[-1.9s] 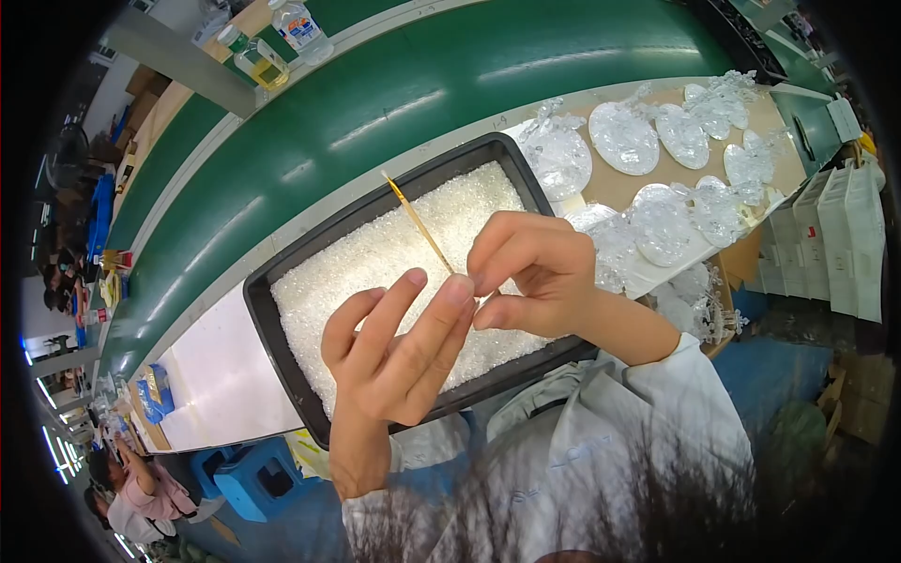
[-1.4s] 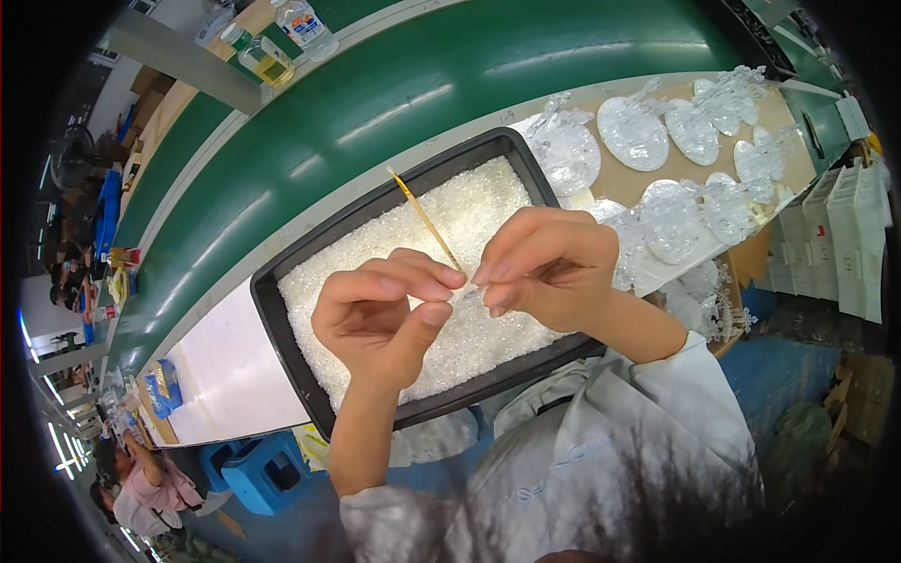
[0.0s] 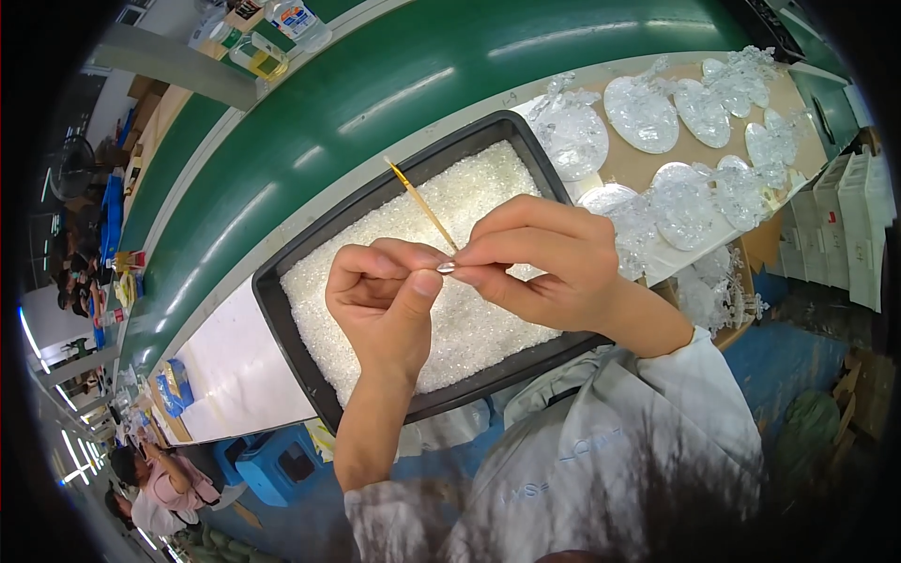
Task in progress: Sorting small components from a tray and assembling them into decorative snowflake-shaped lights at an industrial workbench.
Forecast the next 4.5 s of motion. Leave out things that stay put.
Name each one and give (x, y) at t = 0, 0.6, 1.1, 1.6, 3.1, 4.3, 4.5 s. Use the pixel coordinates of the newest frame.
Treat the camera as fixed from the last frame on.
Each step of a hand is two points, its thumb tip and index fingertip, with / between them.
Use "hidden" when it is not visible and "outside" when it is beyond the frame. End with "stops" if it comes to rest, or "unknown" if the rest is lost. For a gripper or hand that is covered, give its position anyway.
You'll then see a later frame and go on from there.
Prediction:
left hand: (430, 278)/(389, 270) (435, 288)/(388, 276) (436, 284)/(384, 280) (443, 284)/(385, 288) (443, 281)/(386, 290) (442, 277)/(384, 293) (436, 274)/(381, 283)

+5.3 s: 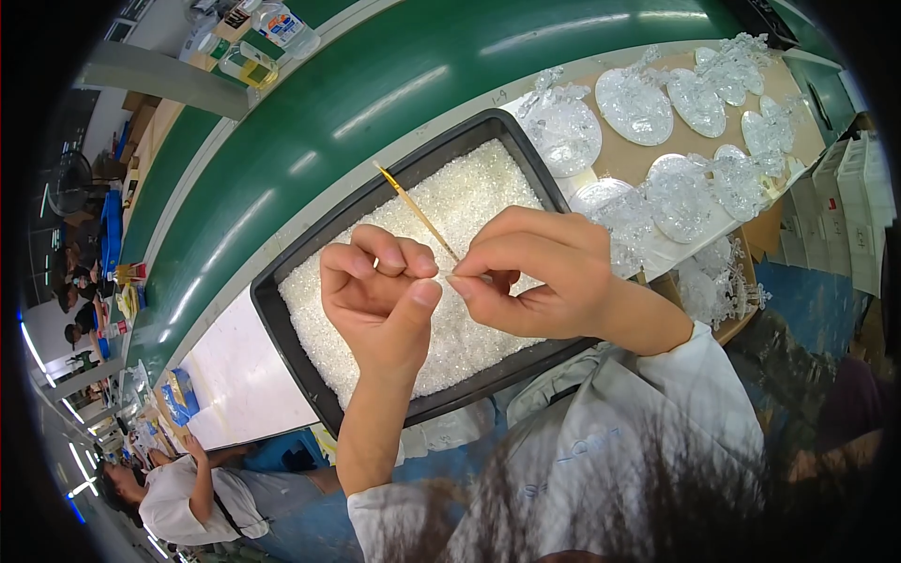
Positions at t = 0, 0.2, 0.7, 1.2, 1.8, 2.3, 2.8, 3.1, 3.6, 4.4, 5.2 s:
tiny clear plastic component: (445, 276) (446, 275) (449, 273) (445, 275) (444, 272) (444, 271) (444, 276) (438, 278) (452, 259) (472, 297) (484, 314)
left hand: (437, 287)/(363, 269) (438, 285)/(367, 277) (438, 283)/(377, 302) (436, 284)/(379, 310) (434, 283)/(374, 304) (431, 282)/(376, 310) (432, 283)/(382, 314) (427, 280)/(373, 303) (439, 293)/(427, 325) (453, 334)/(470, 315) (464, 341)/(485, 334)
right hand: (463, 277)/(469, 269) (463, 274)/(470, 269) (463, 270)/(473, 264) (463, 271)/(470, 266) (463, 264)/(467, 263) (465, 267)/(467, 264) (462, 269)/(464, 266) (464, 275)/(461, 271) (466, 266)/(466, 259) (477, 292)/(481, 277) (485, 309)/(486, 295)

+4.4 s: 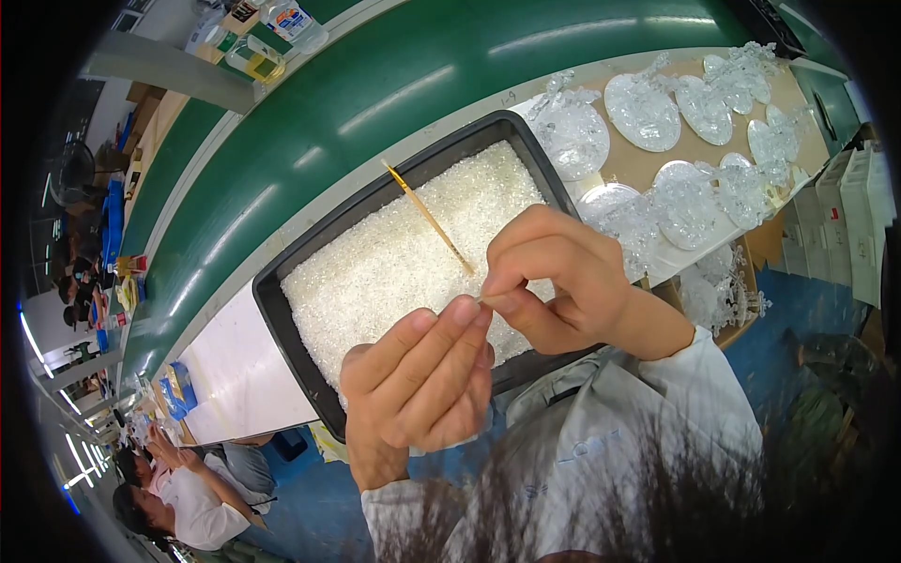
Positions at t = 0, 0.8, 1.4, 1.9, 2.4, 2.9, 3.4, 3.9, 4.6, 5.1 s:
tiny clear plastic component: (480, 300) (491, 317) (497, 299) (464, 339) (456, 330) (452, 321) (448, 316) (451, 311) (466, 279) (471, 255)
left hand: (459, 336)/(477, 318) (469, 344)/(491, 337) (477, 344)/(479, 367) (450, 358)/(385, 372) (454, 333)/(387, 368) (455, 321)/(397, 365) (459, 315)/(398, 361) (455, 312)/(400, 359) (443, 282)/(402, 316) (451, 272)/(433, 294)
right hand: (485, 295)/(490, 280) (492, 313)/(495, 299) (496, 305)/(502, 290) (478, 339)/(480, 325) (469, 329)/(470, 319) (469, 319)/(467, 307) (474, 308)/(467, 299) (474, 309)/(468, 298) (486, 278)/(478, 280) (482, 253)/(478, 252)

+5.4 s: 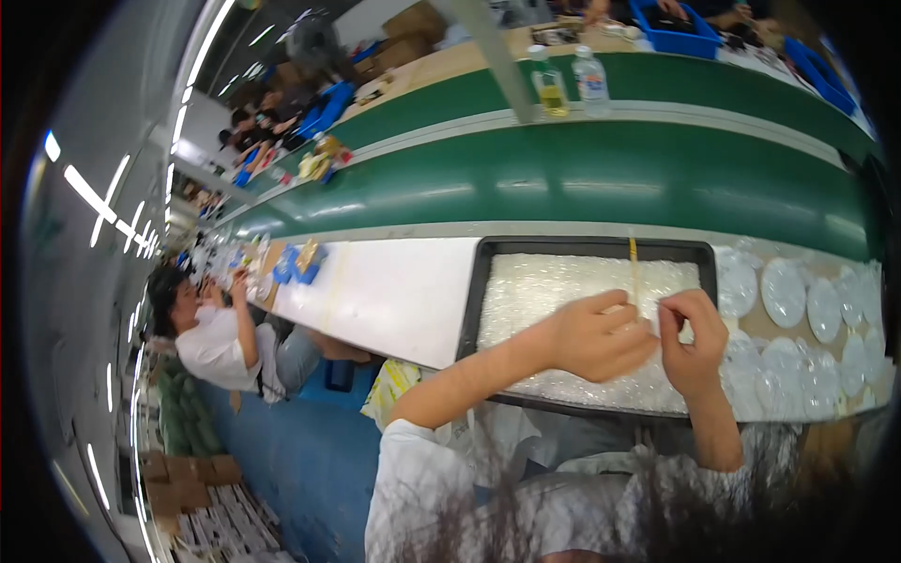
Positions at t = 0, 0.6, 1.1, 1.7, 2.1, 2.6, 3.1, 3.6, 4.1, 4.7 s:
tiny clear plastic component: (657, 303) (634, 334) (624, 340) (627, 346) (628, 356) (628, 353) (628, 358) (629, 358) (630, 358) (605, 344)
left hand: (627, 346)/(639, 338) (596, 335)/(611, 328) (599, 345)/(615, 335) (601, 353)/(615, 351) (602, 357)/(619, 352) unknown
right hand: (663, 310)/(666, 305) (633, 341)/(642, 332) (632, 343)/(636, 332) (631, 344)/(637, 336) (640, 344)/(638, 344) (642, 345)/(639, 344) (639, 347)/(639, 347) (643, 344)/(641, 346) (647, 344)/(642, 346) (618, 352)/(618, 342)

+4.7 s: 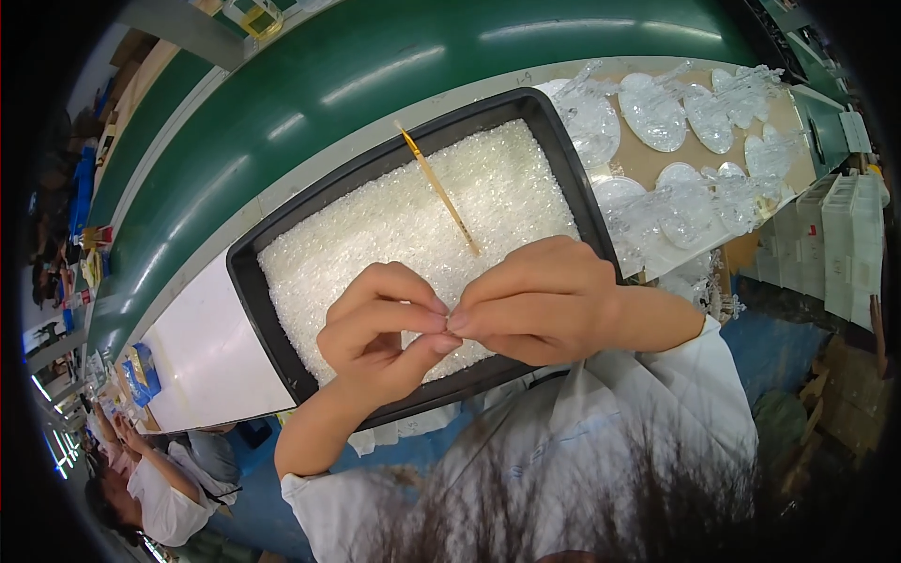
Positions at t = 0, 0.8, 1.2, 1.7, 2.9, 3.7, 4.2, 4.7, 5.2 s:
tiny clear plastic component: (448, 325) (448, 311) (449, 313) (442, 317) (449, 304) (450, 308) stops
left hand: (462, 348)/(442, 315) (439, 331)/(440, 313) (439, 339)/(444, 316) (436, 333)/(439, 313) (428, 320)/(441, 304) (434, 317)/(440, 307) stops
right hand: (473, 324)/(465, 323) (472, 313)/(469, 307) (472, 316)/(469, 307) (470, 318)/(465, 305) (477, 308)/(472, 292) stops

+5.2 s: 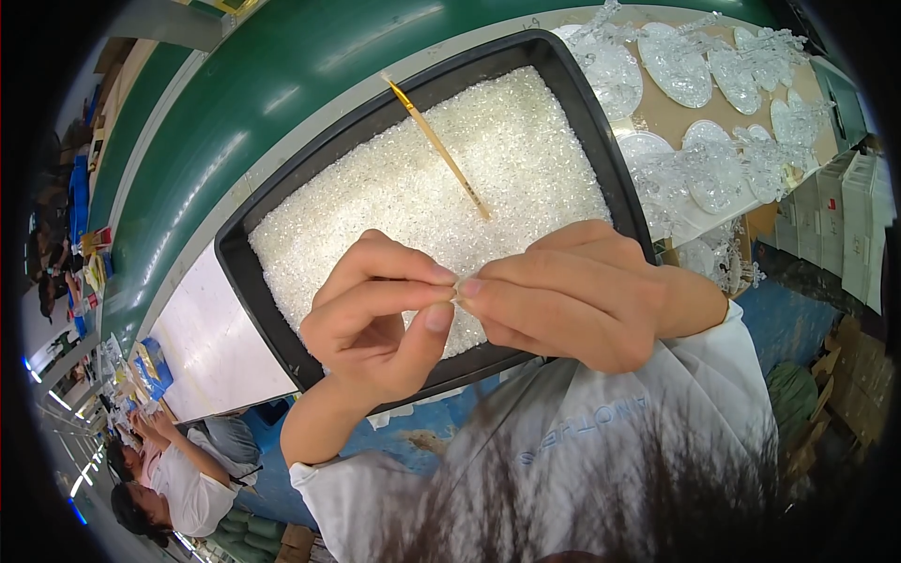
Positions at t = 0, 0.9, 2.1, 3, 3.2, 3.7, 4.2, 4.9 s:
left hand: (445, 300)/(446, 288) (447, 301)/(446, 293) (448, 300)/(447, 291) (441, 299)/(442, 290) (441, 300)/(445, 289) (446, 305)/(447, 296) (435, 303)/(440, 289) (404, 281)/(429, 275)
right hand: (490, 294)/(484, 279) (491, 297)/(480, 281) (491, 290)/(484, 278) (492, 292)/(483, 278) (495, 298)/(486, 277) (504, 309)/(487, 292) (496, 300)/(485, 285) (490, 282)/(482, 274)

